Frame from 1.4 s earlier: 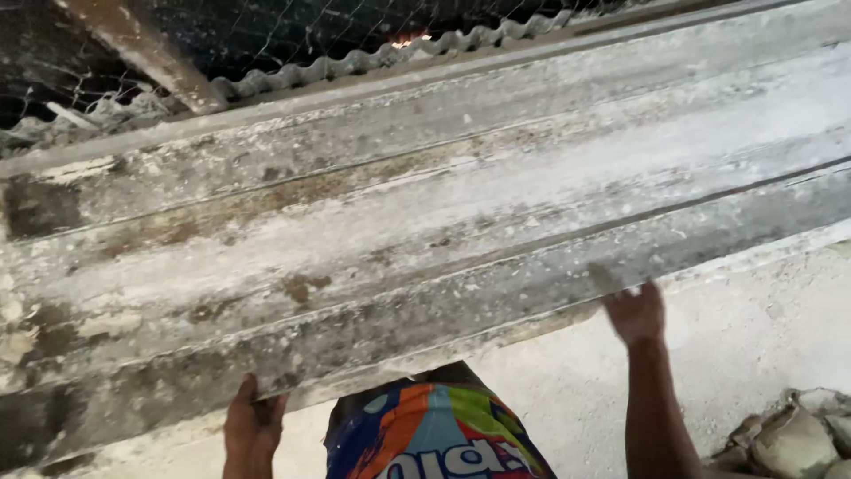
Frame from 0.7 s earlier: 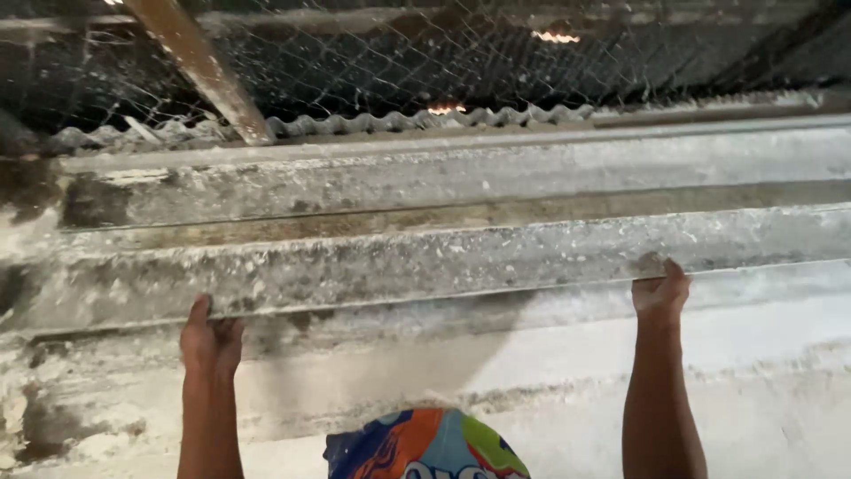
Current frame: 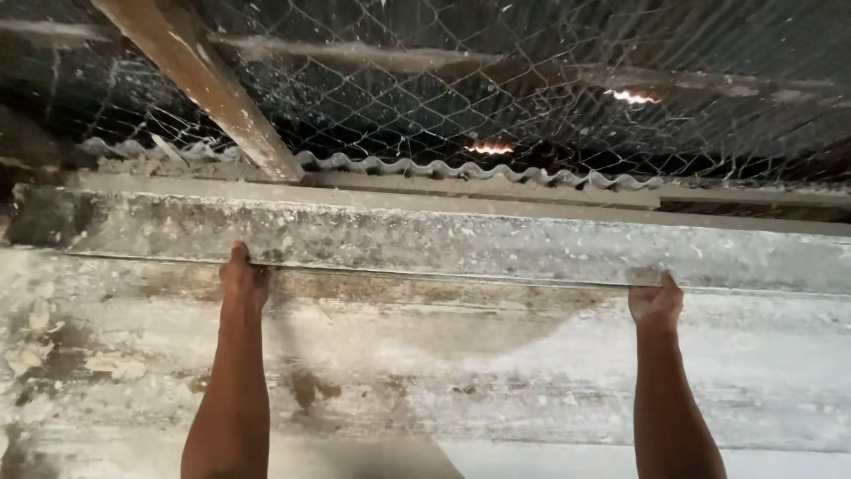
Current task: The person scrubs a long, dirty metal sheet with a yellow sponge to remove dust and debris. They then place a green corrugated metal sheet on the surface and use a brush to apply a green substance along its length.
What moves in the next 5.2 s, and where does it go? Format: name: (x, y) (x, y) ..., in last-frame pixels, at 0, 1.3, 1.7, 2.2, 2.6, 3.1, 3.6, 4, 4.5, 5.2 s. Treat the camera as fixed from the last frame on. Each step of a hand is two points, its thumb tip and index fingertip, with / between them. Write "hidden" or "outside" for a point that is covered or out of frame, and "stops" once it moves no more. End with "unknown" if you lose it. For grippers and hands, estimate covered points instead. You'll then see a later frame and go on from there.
long plaster-speckled grey sheet: (512, 247) (506, 237) (445, 198) stops
left hand: (234, 241)/(246, 249) (267, 266)/(277, 275) (352, 359)/(368, 361) outside/(9, 379) outside outside outside outside outside outside
right hand: (669, 275)/(664, 268) (656, 271)/(653, 282) (395, 352)/(391, 336) (226, 371)/(229, 360) (42, 353)/(46, 338) (22, 365)/(24, 343) (24, 362)/(29, 338) (36, 362)/(41, 342) (23, 449)/(57, 405) outside/(160, 477)

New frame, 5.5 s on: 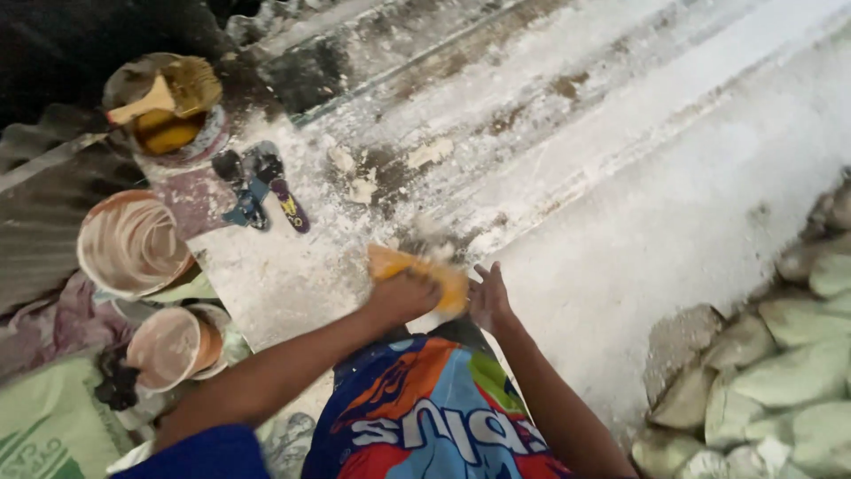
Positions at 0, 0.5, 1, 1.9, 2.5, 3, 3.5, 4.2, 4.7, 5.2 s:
yellow-orange flat scraper: (419, 279) (351, 280) (372, 262) (502, 211) (308, 205) (335, 160) (370, 134) (437, 125) (390, 169) (525, 84)
left hand: (425, 292)/(434, 287) (355, 293)/(369, 290) (374, 285)/(386, 280) (497, 224)/(512, 208) (318, 202)/(287, 191) (346, 161)/(332, 145) (384, 130)/(375, 108) (432, 118)/(406, 98) (369, 187)/(342, 180) (517, 81)/(495, 56)
right hand: (504, 262)/(478, 266) (502, 283)/(483, 283) (510, 284)/(492, 280) (511, 269)/(505, 269) (427, 221)/(432, 192) (428, 216)/(432, 192) (425, 216)/(431, 188) (466, 205)/(471, 178) (545, 155)/(546, 130) (554, 153)/(555, 131)

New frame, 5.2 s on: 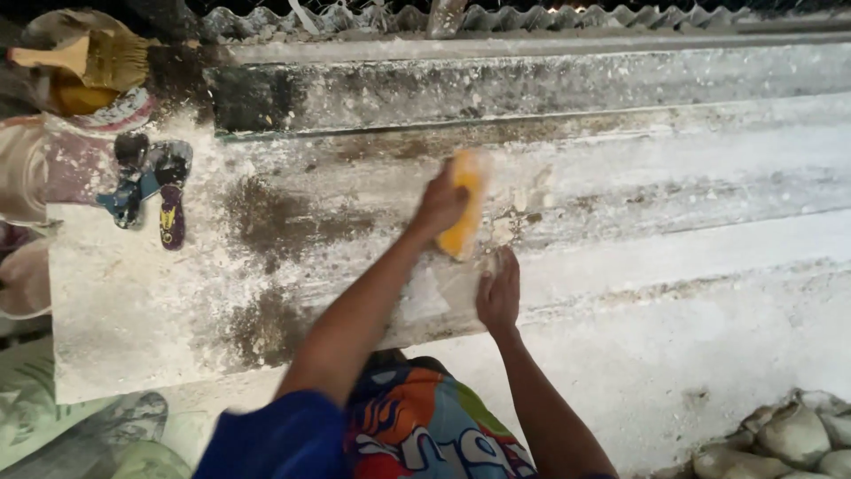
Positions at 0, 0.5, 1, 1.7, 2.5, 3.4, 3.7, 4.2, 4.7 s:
yellow-orange flat scraper: (461, 204) (283, 322) (423, 268) (504, 295) (378, 245) (449, 188) (579, 184) (466, 262) (618, 197)
left hand: (470, 191)/(461, 158) (290, 307)/(275, 287) (422, 271)/(421, 245) (503, 309)/(510, 311) (377, 236)/(340, 212) (458, 176)/(422, 152) (585, 172)/(581, 145) (463, 255)/(445, 232) (621, 192)/(613, 167)
right hand: (487, 274)/(498, 251) (473, 278)/(478, 255) (515, 366)/(535, 355) (549, 409)/(562, 401) (601, 284)/(612, 268) (609, 251)/(626, 237) (615, 251)/(630, 237) (619, 248)/(638, 234) (652, 297)/(662, 287)

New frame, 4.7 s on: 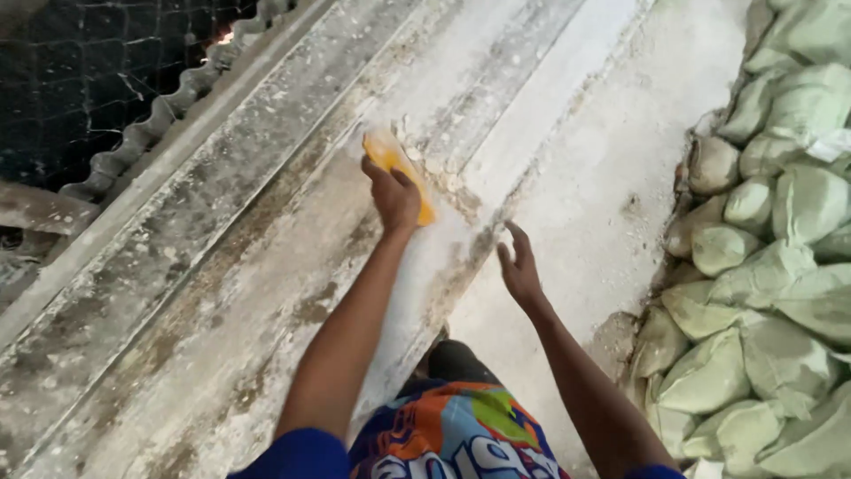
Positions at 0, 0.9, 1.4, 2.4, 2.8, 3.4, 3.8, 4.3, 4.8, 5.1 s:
yellow-orange flat scraper: (399, 177) (484, 191) (469, 234) (476, 211) (543, 151) (535, 158) (478, 189) (504, 187) (566, 86) (455, 186)
left hand: (396, 171)/(370, 156) (489, 194)/(493, 195) (467, 248)/(477, 239) (483, 226)/(488, 213) (536, 150)/(537, 153) (541, 164)/(539, 166) (483, 200)/(488, 194) (508, 201)/(515, 192) (555, 90)/(558, 89) (460, 176)/(417, 187)
right hand: (498, 243)/(504, 221) (557, 223)/(537, 227) (565, 155)/(561, 159) (569, 155)/(570, 162) (568, 155)/(566, 155) (570, 154)/(566, 154) (563, 158)/(563, 157) (569, 150)/(565, 151) (569, 145)/(568, 144) (577, 149)/(577, 150)

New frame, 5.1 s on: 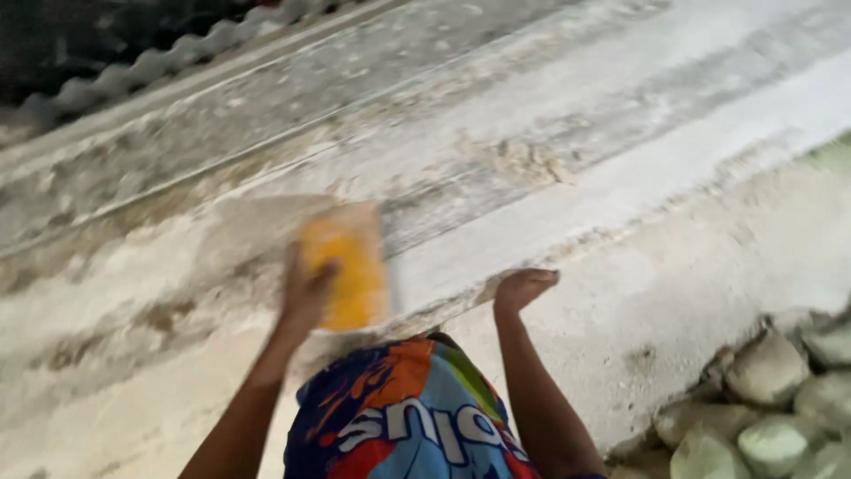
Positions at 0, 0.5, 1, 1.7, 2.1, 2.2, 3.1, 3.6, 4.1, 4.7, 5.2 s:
yellow-orange flat scraper: (344, 266) (407, 213) (108, 254) (274, 203) (347, 203) (389, 181) (481, 172) (520, 212) (496, 270) (591, 212) (636, 223)
left hand: (341, 263)/(314, 247) (402, 214)/(403, 211) (111, 257)/(103, 245) (261, 196)/(259, 184) (337, 188)/(316, 183) (382, 162)/(362, 159) (479, 159)/(452, 145) (497, 237)/(526, 205) (490, 302)/(510, 281) (587, 239)/(601, 222) (639, 239)/(644, 234)
right hand: (547, 270)/(554, 269) (544, 273)/(555, 274) (490, 271)/(503, 252) (461, 274)/(496, 259) (489, 278)/(520, 253) (486, 283)/(516, 256) (546, 219)/(556, 191) (574, 258)/(574, 253) (585, 276)/(563, 293) (614, 261)/(584, 263) (616, 254)/(601, 254)

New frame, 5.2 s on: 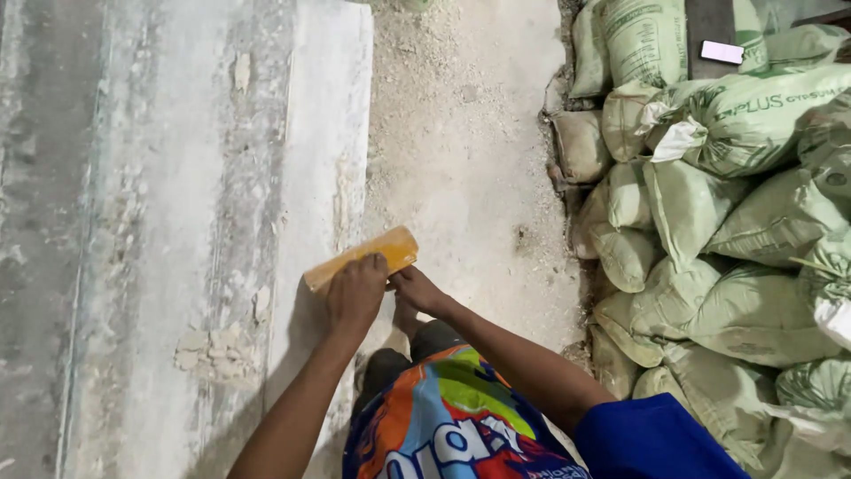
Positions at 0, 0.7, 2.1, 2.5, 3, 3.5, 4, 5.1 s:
yellow-orange flat scraper: (360, 258) (352, 315) (366, 228) (358, 204) (359, 232) (369, 237) (380, 180) (296, 383)
left hand: (373, 267)/(374, 259) (373, 330)/(366, 310) (377, 232)/(378, 230) (370, 210)/(372, 209) (371, 240)/(373, 237) (387, 240)/(383, 238) (405, 207)/(392, 175) (303, 389)/(307, 386)
right hand: (387, 271)/(383, 273) (371, 319)/(374, 311) (376, 307)/(366, 282) (375, 301)/(369, 278) (377, 246)/(385, 245) (401, 219)/(404, 218) (403, 207)/(404, 210) (366, 283)/(363, 261)

